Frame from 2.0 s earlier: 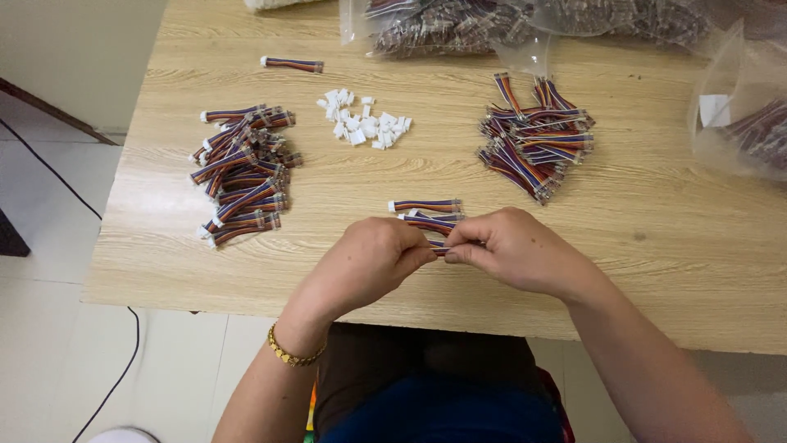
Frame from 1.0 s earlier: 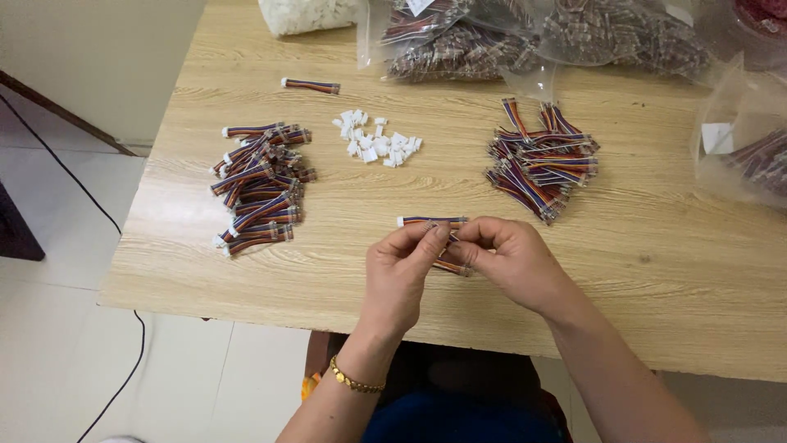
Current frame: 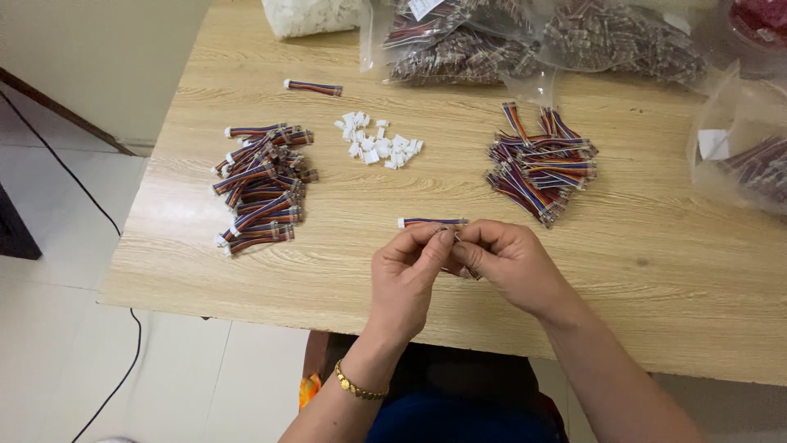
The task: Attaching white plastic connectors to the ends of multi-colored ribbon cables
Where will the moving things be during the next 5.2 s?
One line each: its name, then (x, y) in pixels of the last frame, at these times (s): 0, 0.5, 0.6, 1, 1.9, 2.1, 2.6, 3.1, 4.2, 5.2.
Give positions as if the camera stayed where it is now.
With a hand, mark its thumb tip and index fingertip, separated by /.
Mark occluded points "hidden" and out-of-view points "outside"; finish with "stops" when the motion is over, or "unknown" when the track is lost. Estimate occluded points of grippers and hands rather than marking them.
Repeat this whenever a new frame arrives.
multi-colored ribbon cable: (457, 244) (457, 240) (456, 241) (458, 245) (456, 244) (456, 244) (455, 241) (455, 244) (442, 233) (455, 214)
left hand: (454, 234)/(458, 229) (449, 229)/(455, 234) (444, 231)/(445, 233) (449, 233)/(450, 229) (446, 240)/(448, 236) (448, 239)/(450, 235) (450, 236)/(453, 223) (446, 230)/(450, 219) (431, 221)/(436, 218) (394, 176)/(384, 169)
right hand: (448, 245)/(443, 249) (446, 243)/(445, 250) (446, 243)/(445, 250) (447, 242)/(447, 251) (448, 246)/(448, 251) (448, 247)/(447, 254) (446, 245)/(446, 252) (447, 249)/(448, 254) (436, 239)/(429, 243) (442, 201)/(440, 211)

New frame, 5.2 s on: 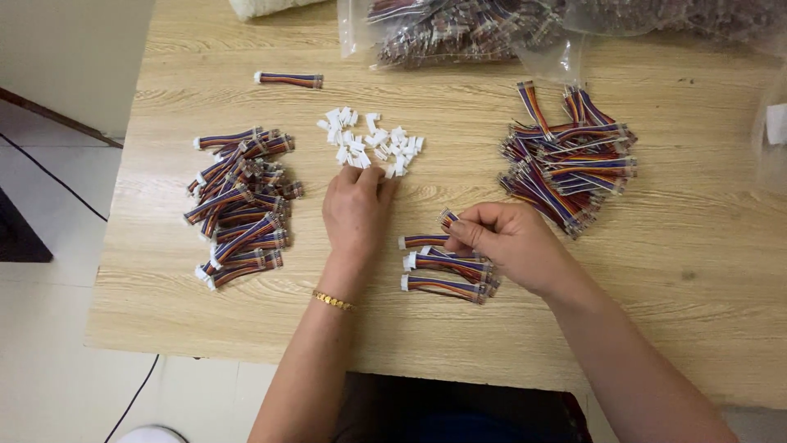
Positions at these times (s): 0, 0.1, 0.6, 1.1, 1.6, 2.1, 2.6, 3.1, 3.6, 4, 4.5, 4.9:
multi-colored ribbon cable: (465, 239) (466, 242) (447, 254) (447, 275) (448, 282) stops
left hand: (392, 182)/(380, 175) (385, 186)/(376, 178) (413, 257)/(410, 239) (437, 281)/(433, 263) (436, 286)/(437, 274) (424, 293)/(438, 277) (416, 283)/(407, 248) (416, 282)/(418, 253) (417, 289)/(426, 261) stops
right hand: (448, 225)/(446, 234) (448, 229)/(447, 236) (441, 261)/(434, 268) (448, 282)/(441, 287) (451, 289)/(440, 291) (448, 297)/(448, 310) (451, 291)/(444, 297) (454, 298)/(454, 313) (456, 311)/(455, 324) (457, 308)/(453, 319) (463, 308)/(461, 321) (460, 314)/(457, 322)

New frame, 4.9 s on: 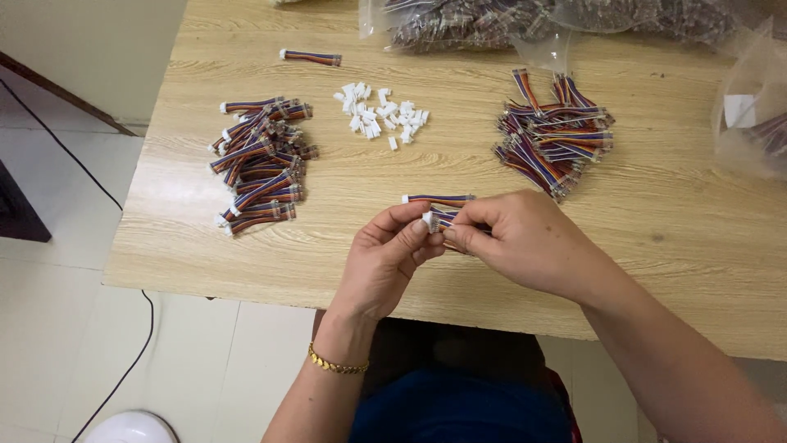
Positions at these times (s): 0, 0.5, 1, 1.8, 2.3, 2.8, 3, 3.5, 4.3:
multi-colored ribbon cable: (448, 219) (446, 219) (447, 223) (456, 269) (454, 283) (438, 280) stops
white plastic connector: (428, 220) (428, 221) (428, 224) (438, 265) (438, 282) (423, 281) stops
left hand: (421, 225)/(426, 209) (421, 226)/(426, 208) (425, 227)/(428, 212) (432, 271)/(434, 253) (433, 281)/(440, 268) (416, 280)/(425, 268) (418, 278)/(427, 267) (420, 279)/(429, 267) (422, 284)/(428, 271)
right hand: (456, 234)/(453, 244) (459, 233)/(458, 243) (461, 234)/(464, 244) (460, 282)/(457, 282) (459, 292)/(462, 299) (443, 285)/(446, 290) (447, 283)/(448, 290) (448, 288)/(452, 292) (446, 290)/(449, 294)

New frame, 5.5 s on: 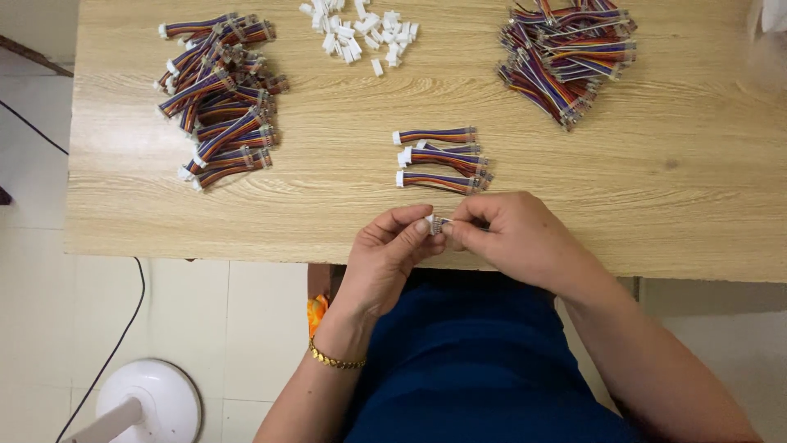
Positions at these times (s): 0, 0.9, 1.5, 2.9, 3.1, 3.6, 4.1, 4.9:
left hand: (425, 225)/(430, 211) (427, 230)/(432, 216) (427, 227)/(430, 213) (429, 226)/(430, 209) (432, 229)/(433, 215) (433, 228)/(434, 214) (429, 227)/(430, 212) (436, 236)/(436, 224)
right hand: (455, 232)/(452, 239) (451, 233)/(452, 240) (451, 233)/(450, 237) (451, 233)/(449, 231) (454, 237)/(453, 233) (453, 236)/(451, 234) (449, 237)/(446, 220) (458, 243)/(460, 240)

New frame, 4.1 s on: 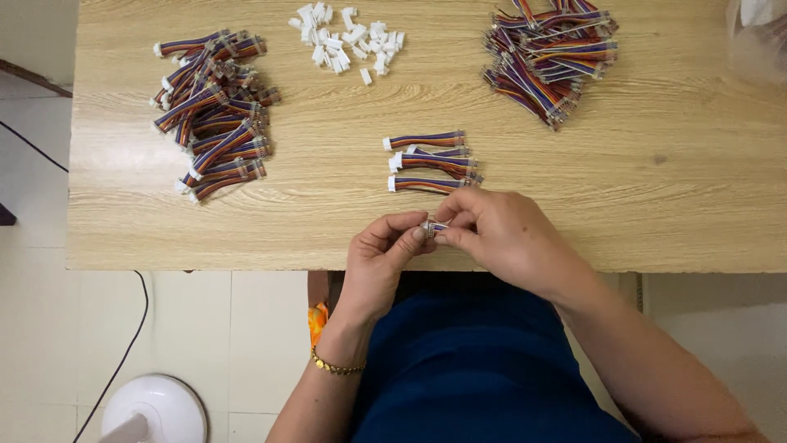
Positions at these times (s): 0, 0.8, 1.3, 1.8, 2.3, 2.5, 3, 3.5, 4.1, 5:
right hand: (442, 238)/(439, 222) (452, 244)/(454, 241) (447, 239)/(449, 236) (445, 237)/(443, 226) (445, 238)/(432, 212) (447, 235)/(428, 206) (446, 237)/(427, 207) (447, 231)/(432, 205) (442, 226)/(444, 218) (446, 214)/(451, 216)

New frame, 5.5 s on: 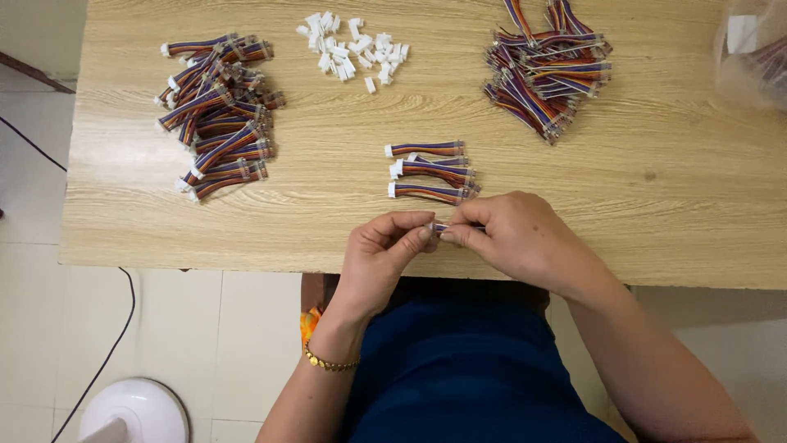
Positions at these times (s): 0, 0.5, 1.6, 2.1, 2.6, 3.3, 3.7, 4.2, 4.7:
multi-colored ribbon cable: (445, 228) (438, 223) (449, 217) (451, 215) (452, 215) (441, 214) (441, 205) (438, 169) (438, 169)
white plastic connector: (430, 228) (425, 224) (424, 215) (422, 212) (422, 212) (423, 213) (428, 204) (407, 158) (407, 158)
left hand: (430, 231)/(431, 215) (424, 228)/(426, 213) (425, 218)/(426, 209) (422, 215)/(425, 205) (422, 216)/(424, 205) (425, 216)/(427, 206) (426, 210)/(428, 199) (387, 177)/(379, 156) (378, 195)/(381, 182)
right hand: (453, 233)/(453, 235) (444, 227)/(448, 231) (441, 223)/(442, 221) (447, 229)/(448, 226) (441, 230)/(445, 228) (440, 219)/(447, 229) (440, 203)/(446, 208) (595, 94)/(598, 84) (506, 16)/(533, 31)

